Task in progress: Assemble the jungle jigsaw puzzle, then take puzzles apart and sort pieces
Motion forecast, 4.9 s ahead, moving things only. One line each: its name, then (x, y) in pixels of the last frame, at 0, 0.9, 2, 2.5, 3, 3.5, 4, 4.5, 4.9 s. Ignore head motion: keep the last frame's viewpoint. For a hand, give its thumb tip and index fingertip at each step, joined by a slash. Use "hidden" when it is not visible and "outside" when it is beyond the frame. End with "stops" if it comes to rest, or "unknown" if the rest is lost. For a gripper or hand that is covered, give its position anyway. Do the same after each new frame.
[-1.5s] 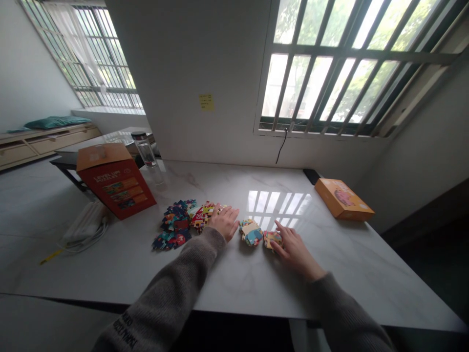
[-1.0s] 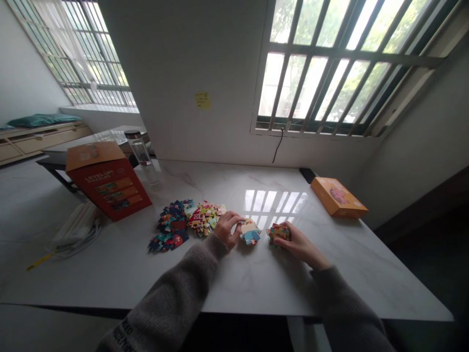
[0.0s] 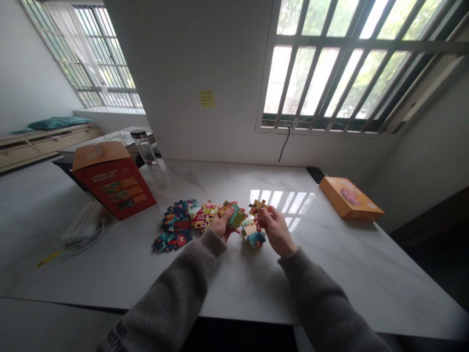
yellow and brown puzzle piece: (257, 207) (254, 210) (270, 206) (295, 217) stops
green and pink puzzle piece: hidden hidden (282, 239) (282, 239) (281, 240) (278, 216) (269, 211) (252, 210) (251, 209)
left hand: (235, 208)/(236, 202) (240, 210)/(239, 208) (237, 212)/(237, 210) (237, 212)/(237, 211) (238, 213)/(238, 212) (239, 213)/(239, 211) (236, 210)/(236, 210) (231, 207)/(229, 207) (230, 207)/(229, 207)
right hand: (263, 208)/(258, 212) (263, 209)/(266, 215) (279, 208)/(277, 202) (303, 214)/(302, 211) (282, 245)/(285, 235) (282, 211)/(279, 207) (270, 205)/(269, 201) (256, 206)/(258, 206) (259, 211)/(254, 208)

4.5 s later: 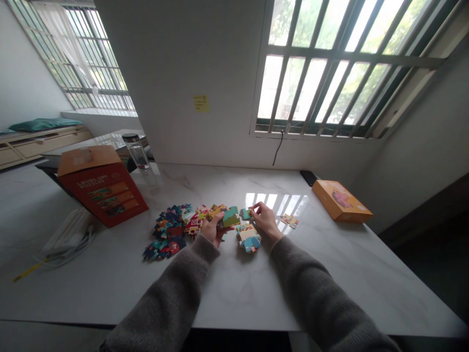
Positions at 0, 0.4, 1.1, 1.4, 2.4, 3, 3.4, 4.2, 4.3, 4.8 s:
green and teal puzzle piece: hidden hidden (237, 222) (250, 205) hidden (248, 212) stops
yellow and blue-gray puzzle piece: hidden hidden hidden hidden (243, 210) (291, 215) hidden hidden hidden hidden
left hand: (225, 212)/(223, 212) (224, 212)/(223, 212) (230, 214)/(230, 212) (221, 209)/(223, 210) (221, 211)/(226, 209) (226, 210)/(228, 211) (230, 212)/(232, 211) (226, 218)/(229, 213) (229, 219)/(232, 212) (228, 218)/(234, 211)
right hand: (251, 210)/(253, 210) (254, 215)/(249, 212) (241, 218)/(236, 206) (255, 203)/(251, 200) (248, 211)/(250, 214) (295, 210)/(292, 210) (281, 210)/(278, 204) (297, 216)/(297, 212) (292, 213)/(293, 208) (254, 214)/(250, 209)

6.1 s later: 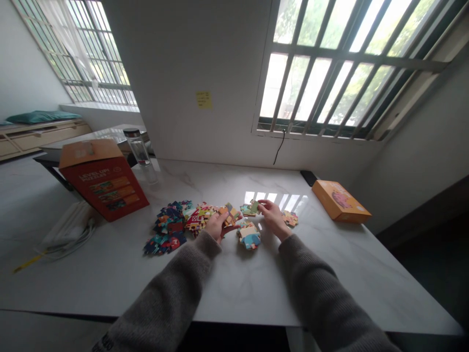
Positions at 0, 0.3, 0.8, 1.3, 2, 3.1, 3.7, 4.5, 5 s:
thick stack of colorful puzzle pieces: (249, 237) (249, 237) (249, 237) (249, 237) (249, 237) (249, 232) (242, 221) (237, 223) (230, 216)
orange and gray puzzle piece: hidden hidden (239, 214) (244, 207) (290, 218) stops
blue and cream puzzle piece: hidden hidden hidden hidden hidden hidden hidden (243, 225) (245, 214)
left hand: (231, 212)/(233, 210) (232, 211)/(232, 212) (225, 211)/(230, 208) (226, 210)/(227, 209) (236, 214)/(234, 214) (241, 229)/(241, 219) (238, 216)/(244, 212) (241, 218)/(238, 214) (238, 216)/(234, 213)
right hand: (258, 204)/(257, 202) (252, 207)/(251, 205) (245, 208)/(244, 206) (250, 208)/(249, 200) (240, 214)/(235, 205) (246, 247)/(246, 220) (241, 217)/(242, 205) (247, 219)/(250, 221) (245, 222)/(249, 212)

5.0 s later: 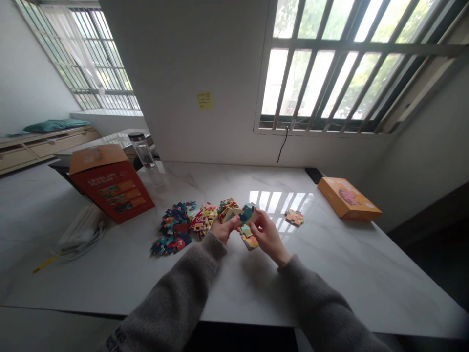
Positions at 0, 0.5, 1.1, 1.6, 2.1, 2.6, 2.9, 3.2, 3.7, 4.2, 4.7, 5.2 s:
blue and cream puzzle piece: (248, 214) (259, 212) (272, 207) (265, 211) (250, 209) hidden hidden hidden hidden hidden hidden hidden
pale green patterned puzzle piece: hidden hidden hidden hidden hidden (240, 214) (238, 224) (252, 203) (249, 209) hidden hidden hidden
left hand: (241, 216)/(237, 213) (236, 211)/(234, 211) (232, 210)/(229, 208) (232, 211)/(229, 208) (232, 211)/(230, 208) (236, 213)/(232, 209) (235, 212)/(231, 209) (227, 209)/(231, 209) (233, 210)/(231, 207) (236, 213)/(235, 211) (237, 213)/(233, 210) (227, 208)/(229, 209)
right hand: (249, 222)/(252, 212) (266, 210)/(265, 205) (279, 204)/(279, 202) (271, 208)/(268, 203) (255, 203)/(254, 200) (246, 214)/(243, 202) (243, 220)/(243, 219) (257, 203)/(257, 209) (254, 205)/(254, 204) (251, 207)/(250, 207) (250, 204)/(248, 202) (258, 201)/(257, 198)

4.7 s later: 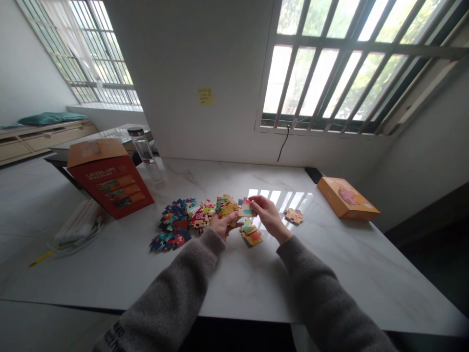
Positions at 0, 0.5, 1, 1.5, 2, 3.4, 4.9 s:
yellow puzzle piece: hidden hidden (243, 210) (293, 213) (295, 215) hidden hidden
blue puzzle piece with yellow edges: hidden hidden hidden hidden (237, 218) (268, 207) (294, 214)
left hand: (239, 210)/(234, 208) (228, 205)/(230, 206) (225, 203)/(231, 204) (228, 201)/(234, 205) (233, 204)/(232, 210) (232, 208)/(227, 209) (226, 206)/(228, 205)
right hand: (251, 201)/(249, 199) (258, 199)/(257, 196) (250, 206)/(248, 204) (303, 211)/(299, 209) (239, 216)/(242, 219) (276, 204)/(272, 203) (256, 200)/(252, 199)

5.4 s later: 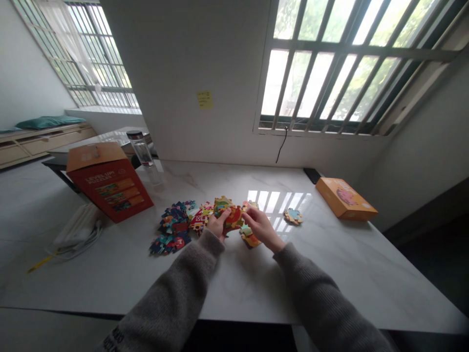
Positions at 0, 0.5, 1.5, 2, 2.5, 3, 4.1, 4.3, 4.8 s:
red and green puzzle piece: (235, 216) (284, 202) (294, 216) (294, 216) (294, 216) (294, 216) hidden hidden hidden
green and orange puzzle piece: hidden hidden (239, 216) (241, 208) (247, 203) (251, 207) (251, 207) (251, 207) hidden
right hand: (244, 212)/(247, 219) (291, 201)/(290, 209) (246, 214)/(248, 213) (250, 209)/(250, 202) (250, 200)/(250, 197) (254, 201)/(253, 198) (302, 209)/(301, 211) (301, 206)/(299, 206) (248, 219)/(248, 211)

